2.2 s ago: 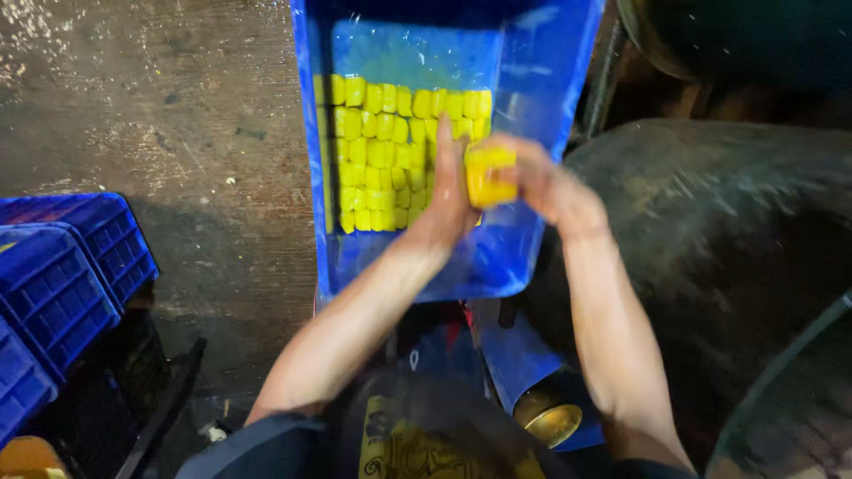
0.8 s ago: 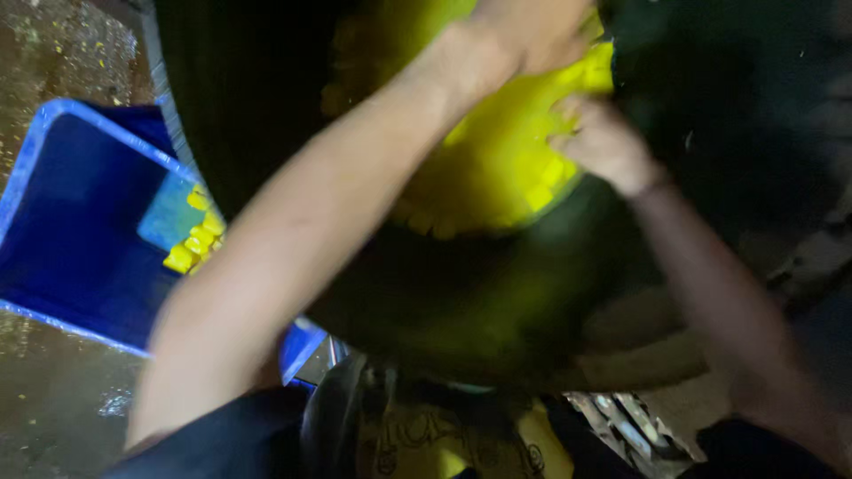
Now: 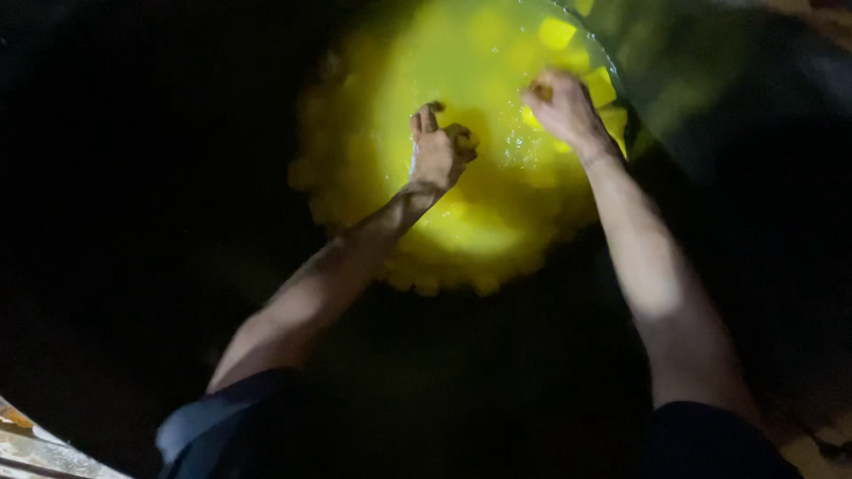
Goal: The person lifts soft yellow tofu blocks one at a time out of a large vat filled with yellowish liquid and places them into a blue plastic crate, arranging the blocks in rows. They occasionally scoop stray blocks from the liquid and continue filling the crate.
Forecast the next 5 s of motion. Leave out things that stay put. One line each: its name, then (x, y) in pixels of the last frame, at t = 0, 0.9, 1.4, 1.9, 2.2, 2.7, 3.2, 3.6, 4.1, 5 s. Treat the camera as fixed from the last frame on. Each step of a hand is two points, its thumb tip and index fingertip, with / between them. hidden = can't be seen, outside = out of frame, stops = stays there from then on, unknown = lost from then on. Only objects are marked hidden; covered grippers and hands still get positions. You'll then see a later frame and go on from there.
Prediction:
stack of yellow tofu blocks: hidden (456, 117) (388, 48) (9, 274) (104, 370) (118, 276) (118, 276) hidden hidden hidden
small handful of yellow tofu: hidden hidden hidden (358, 221) (160, 450) (166, 285) (175, 249) hidden hidden hidden
left hand: (472, 155)/(475, 148) (441, 85)/(462, 64) (344, 28)/outside outside (113, 334)/(101, 285) (185, 267)/(212, 226) (273, 296)/(288, 278) (84, 276)/(95, 277) (442, 222)/(456, 191) (394, 204)/(400, 181)
right hand: (517, 93)/(526, 92) (465, 131)/(480, 108) (438, 68)/(440, 52) (354, 247)/(343, 192) (186, 472)/(141, 432) (134, 284)/(157, 272) (155, 268)/(161, 231) outside (478, 220)/(486, 196) (460, 56)/(479, 52)

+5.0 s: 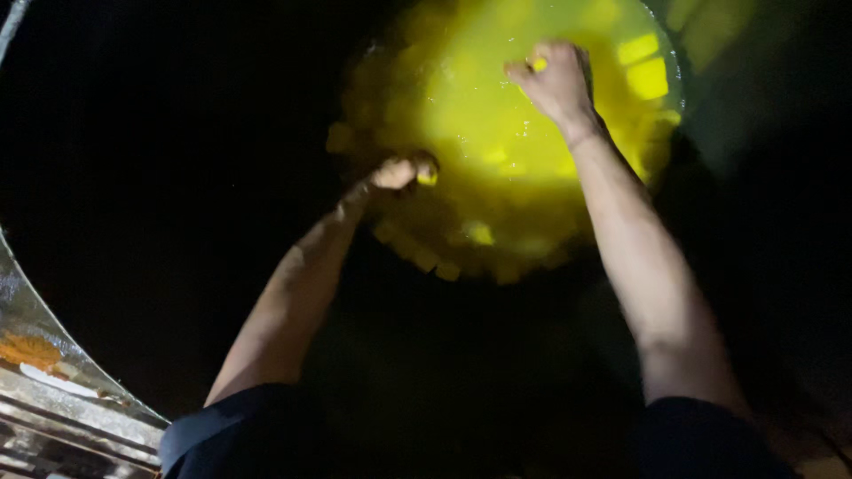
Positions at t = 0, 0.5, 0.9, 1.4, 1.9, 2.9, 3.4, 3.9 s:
stack of yellow tofu blocks: (426, 174) (454, 146) (487, 114) (460, 61) (335, 115) (206, 171) hidden hidden
small handful of yellow tofu: hidden hidden hidden hidden (372, 275) (204, 151) hidden hidden
left hand: (423, 191)/(430, 170) (444, 53)/(440, 25) (471, 86)/(489, 65) (429, 44)/(460, 10) unknown
right hand: (507, 60)/(524, 58) (464, 20)/outside (499, 127)/(510, 107) (470, 139)/(474, 118) (365, 295)/(362, 252) (185, 186)/(179, 144) (301, 341)/(304, 313) (559, 250)/(577, 216)

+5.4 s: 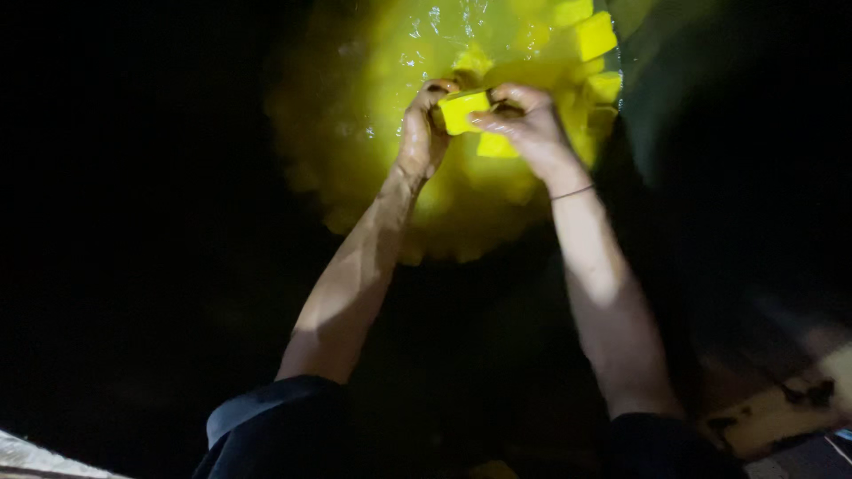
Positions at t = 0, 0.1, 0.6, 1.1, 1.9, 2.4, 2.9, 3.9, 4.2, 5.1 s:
stack of yellow tofu blocks: (465, 112) (458, 108) (491, 52) (287, 113) (86, 173) (86, 173) hidden hidden hidden hidden
small handful of yellow tofu: hidden hidden hidden (308, 337) (71, 252) (85, 196) hidden hidden hidden hidden
left hand: (444, 85)/(456, 73) (446, 74)/(467, 67) (437, 22)/(479, 6) unknown
right hand: (480, 118)/(485, 102) (465, 123)/(473, 105) (517, 154)/(536, 136) (310, 361)/(293, 300) (38, 262)/(64, 238) (71, 222)/(77, 175) (334, 476)/(332, 425) (489, 118)/(496, 104) (500, 29)/outside (410, 128)/(430, 89)

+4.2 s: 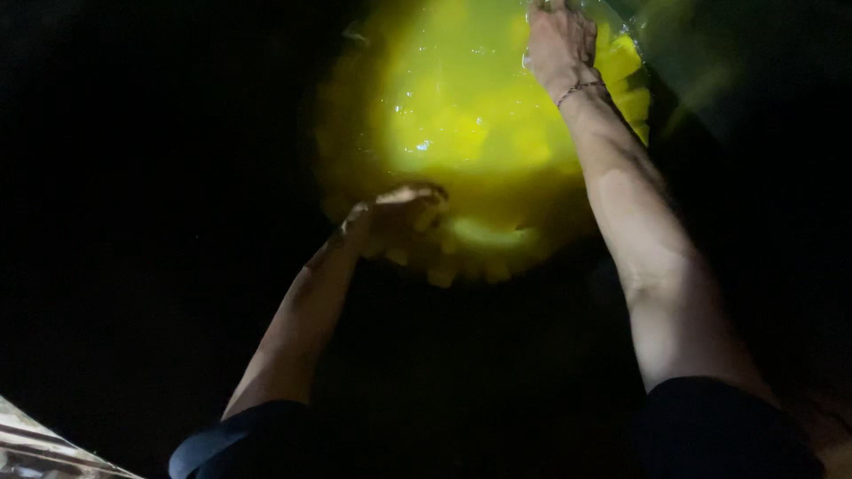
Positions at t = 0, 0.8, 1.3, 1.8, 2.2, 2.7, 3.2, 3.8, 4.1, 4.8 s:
stack of yellow tofu blocks: hidden (442, 162) (307, 72) outside (81, 338) (185, 340) (120, 201) hidden hidden hidden
small handful of yellow tofu: hidden hidden hidden hidden outside (218, 368) hidden hidden hidden hidden
left hand: (438, 223)/(442, 207) (428, 132)/(442, 107) (250, 57)/(304, 28) outside (39, 367)/(21, 287) (188, 316)/(188, 274) (96, 198)/(140, 185) (120, 221)/(90, 219) unknown
right hand: (537, 43)/outside (451, 152)/(468, 113) (447, 81)/(458, 53) (376, 102)/(382, 73) outside (206, 402)/(118, 353) (88, 229)/(61, 185) (234, 441)/(225, 403) (373, 476)/(381, 425) (423, 262)/(427, 247)

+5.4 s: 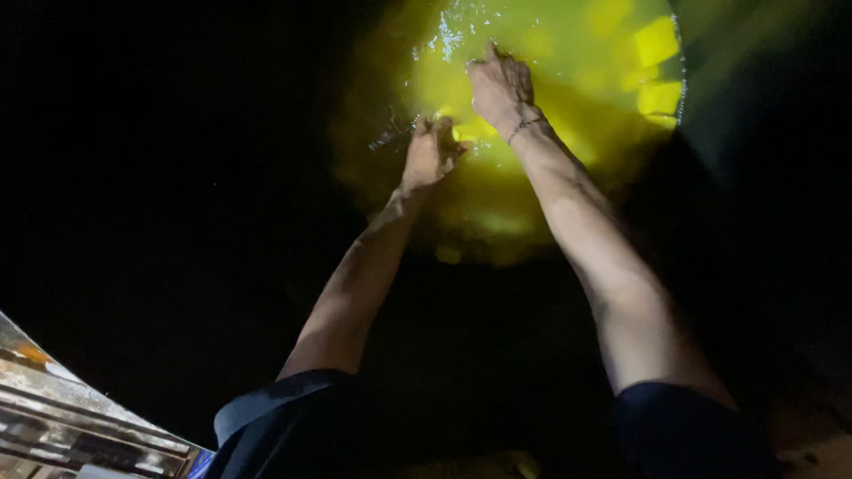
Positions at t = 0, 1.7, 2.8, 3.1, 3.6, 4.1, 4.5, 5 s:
brownish-gold water scoop: (574, 357) (574, 357) (574, 357) (574, 357) (625, 334) (662, 318) (676, 282) (651, 341)
stack of yellow tofu blocks: (457, 130) (62, 305) hidden hidden hidden hidden hidden hidden
small handful of yellow tofu: hidden (305, 341) (126, 205) hidden hidden hidden hidden hidden
left hand: (478, 144)/(477, 110) outside/(1, 295) (188, 193)/(165, 179) (210, 185)/(174, 180) (222, 333)/(156, 324) (157, 299)/(229, 272) (162, 309)/(215, 312) (374, 382)/(368, 380)
right hand: (488, 81)/(472, 65) (301, 365)/(290, 305) (89, 222)/(114, 171) (196, 235)/(202, 200) (593, 320)/(616, 314) (682, 309)/(690, 307) (634, 287)/(672, 282) (606, 348)/(599, 346)

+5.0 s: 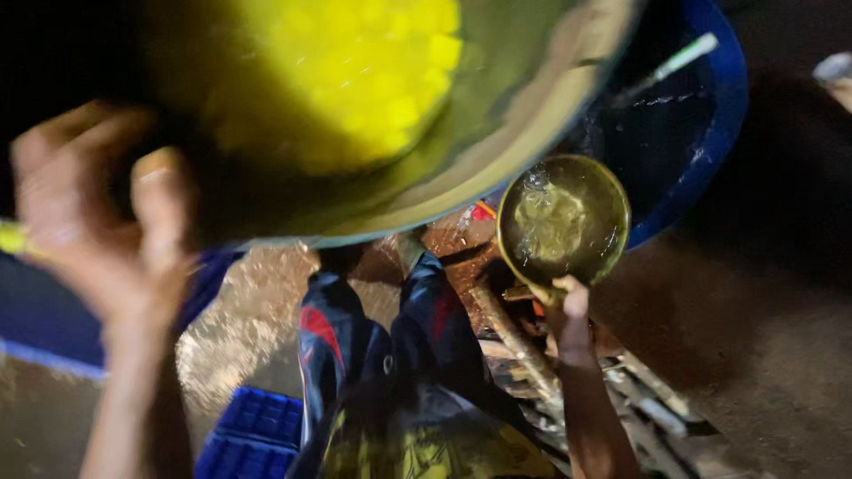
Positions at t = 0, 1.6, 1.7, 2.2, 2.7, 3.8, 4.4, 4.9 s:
brownish-gold water scoop: (563, 224) outside outside (439, 261) hidden hidden hidden hidden
left hand: (133, 180)/(109, 159) (137, 225)/(93, 211) (150, 222)/(110, 215) (100, 197)/(42, 204) (306, 2)/outside outside outside unknown
right hand: (547, 281)/(542, 284) (132, 242)/(61, 190) (142, 251)/(76, 198) (473, 281)/(497, 256) (399, 29)/outside outside (299, 19)/(311, 0) (330, 38)/(348, 44)

